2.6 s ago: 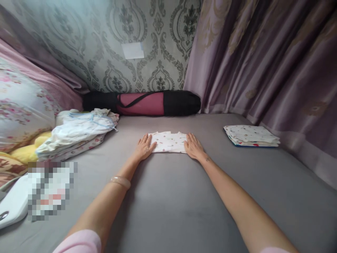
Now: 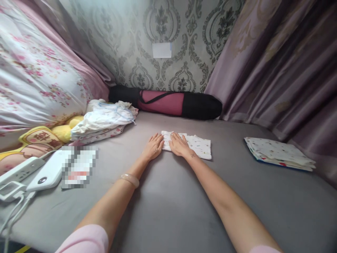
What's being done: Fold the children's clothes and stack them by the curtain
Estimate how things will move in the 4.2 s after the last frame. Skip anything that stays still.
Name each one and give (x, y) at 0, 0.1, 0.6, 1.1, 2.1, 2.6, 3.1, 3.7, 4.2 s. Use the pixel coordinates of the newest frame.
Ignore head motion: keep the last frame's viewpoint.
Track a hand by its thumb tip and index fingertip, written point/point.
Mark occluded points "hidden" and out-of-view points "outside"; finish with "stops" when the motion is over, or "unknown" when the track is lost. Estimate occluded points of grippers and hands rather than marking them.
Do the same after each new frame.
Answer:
folded white baby garment with small colorful print: (184, 144) (184, 144) (184, 144) (184, 144) (184, 144) (186, 145) (189, 138) (187, 149) (188, 152)
left hand: (163, 142)/(164, 136) (163, 141)/(163, 136) (162, 140)/(162, 135) (163, 142)/(164, 137) (168, 135)/(168, 131) (170, 136)/(171, 133) (172, 127)/(170, 123) (163, 149)/(169, 148) (168, 156)/(171, 155)
right hand: (169, 141)/(170, 135) (166, 140)/(167, 134) (162, 140)/(162, 134) (175, 146)/(175, 139) (207, 142)/(203, 138) (206, 141)/(203, 139) (211, 136)/(208, 134) (210, 153)/(205, 152) (204, 146)/(199, 144)

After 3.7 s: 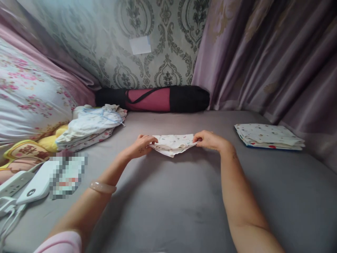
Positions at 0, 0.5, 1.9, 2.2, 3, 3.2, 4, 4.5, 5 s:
left hand: (150, 147)/(157, 145) (155, 153)/(159, 151) (148, 149)/(151, 143) (146, 148)/(149, 143) (145, 147)/(146, 141) (149, 150)/(152, 143) (153, 154)/(156, 149) (149, 146)/(148, 145) (154, 144)/(151, 146)
right hand: (198, 144)/(193, 144) (191, 139)/(187, 137) (164, 145)/(165, 137) (152, 144)/(155, 135) (147, 145)/(149, 137) (156, 143)/(158, 134) (178, 142)/(179, 136) (203, 141)/(199, 142) (194, 142)/(195, 146)

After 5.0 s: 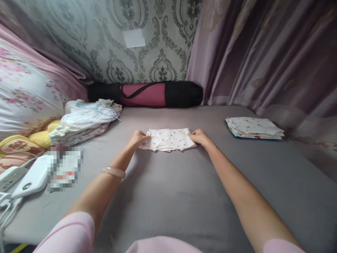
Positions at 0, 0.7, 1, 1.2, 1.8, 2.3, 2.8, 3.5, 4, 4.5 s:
folded white baby garment with small colorful print: (168, 139) (168, 139) (180, 136) (202, 131) (249, 123) (247, 125) (241, 126) stops
left hand: (150, 137)/(148, 139) (156, 133)/(152, 134) (173, 126)/(168, 127) (200, 122)/(195, 123) (245, 114)/(242, 115) (239, 120)/(234, 121) (218, 125)/(218, 125) (214, 130)/(215, 128) (213, 132)/(214, 129) (165, 143)/(165, 138)
right hand: (188, 135)/(190, 138) (191, 137)/(190, 137) (206, 134)/(204, 132) (236, 131)/(233, 130) (291, 119)/(287, 119) (286, 119)/(283, 118) (262, 117)/(260, 116) (240, 116)/(242, 114) (228, 123)/(236, 119) (233, 117)/(237, 117)

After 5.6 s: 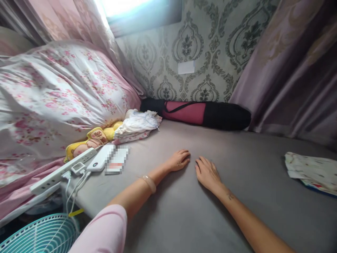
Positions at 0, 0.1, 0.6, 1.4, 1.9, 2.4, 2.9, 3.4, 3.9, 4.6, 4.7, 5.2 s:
white baby top with blue trim and ties: (140, 122) (140, 122) (140, 122) (140, 123) (141, 122) (157, 125) (180, 132) (188, 141) (198, 151) (205, 165) stops
left hand: (189, 160)/(191, 155) (187, 161)/(190, 156) (147, 141)/(149, 142) (123, 132)/(119, 131) (131, 113)/(130, 115) (155, 102)/(155, 102) (188, 117)/(191, 107) (200, 125)/(202, 114) (201, 128)/(197, 129) (207, 151)/(207, 150) (207, 150)/(207, 149) (202, 153)/(201, 145)
right hand: (197, 166)/(196, 162) (198, 166)/(196, 161) (198, 167)/(196, 161) (198, 166)/(195, 161) (198, 166)/(195, 161) (198, 167)/(195, 161) (205, 157)/(201, 151) (212, 151)/(211, 141) (233, 146)/(231, 140) (234, 155)/(229, 150) (226, 156)/(222, 151) (228, 152)/(226, 153)

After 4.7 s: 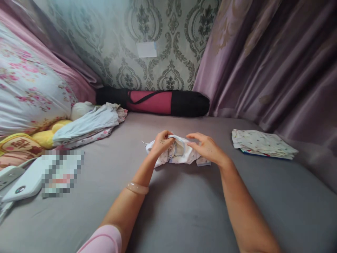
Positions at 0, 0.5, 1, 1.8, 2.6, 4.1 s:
white baby top with blue trim and ties: (179, 151) (178, 149) (178, 149) (174, 141) (174, 140) (179, 116)
left hand: (173, 139)/(174, 138) (169, 143)/(168, 134) (171, 144)/(171, 142) (153, 119)/(154, 121) (147, 110)/(144, 110) (160, 93)/(160, 94)
right hand: (189, 142)/(186, 137) (191, 137)/(190, 138) (192, 137)/(192, 138) (196, 123)/(195, 124) (203, 116)/(201, 117) (207, 96)/(203, 101)

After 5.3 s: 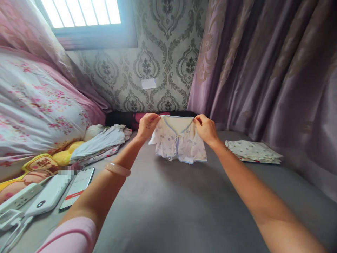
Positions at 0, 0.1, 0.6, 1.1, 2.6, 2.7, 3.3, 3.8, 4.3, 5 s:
white baby top with blue trim and ties: (178, 141) (178, 140) (183, 139) (179, 148) (176, 181) (176, 178) (175, 175) (175, 173) (177, 169) (175, 170)
left hand: (160, 117)/(160, 119) (160, 117)/(160, 120) (162, 117)/(162, 119) (151, 124)/(153, 121) (162, 150)/(160, 153) (162, 148)/(161, 151) (166, 146)/(164, 148) (166, 145)/(164, 147) (182, 151)/(183, 151) (182, 157)/(187, 151)
right hand: (194, 119)/(192, 120) (195, 119)/(193, 120) (201, 115)/(200, 116) (206, 125)/(205, 121) (187, 152)/(187, 153) (187, 150)/(187, 152) (185, 148)/(184, 149) (184, 147)/(183, 148) (200, 151)/(202, 159) (211, 150)/(213, 152)

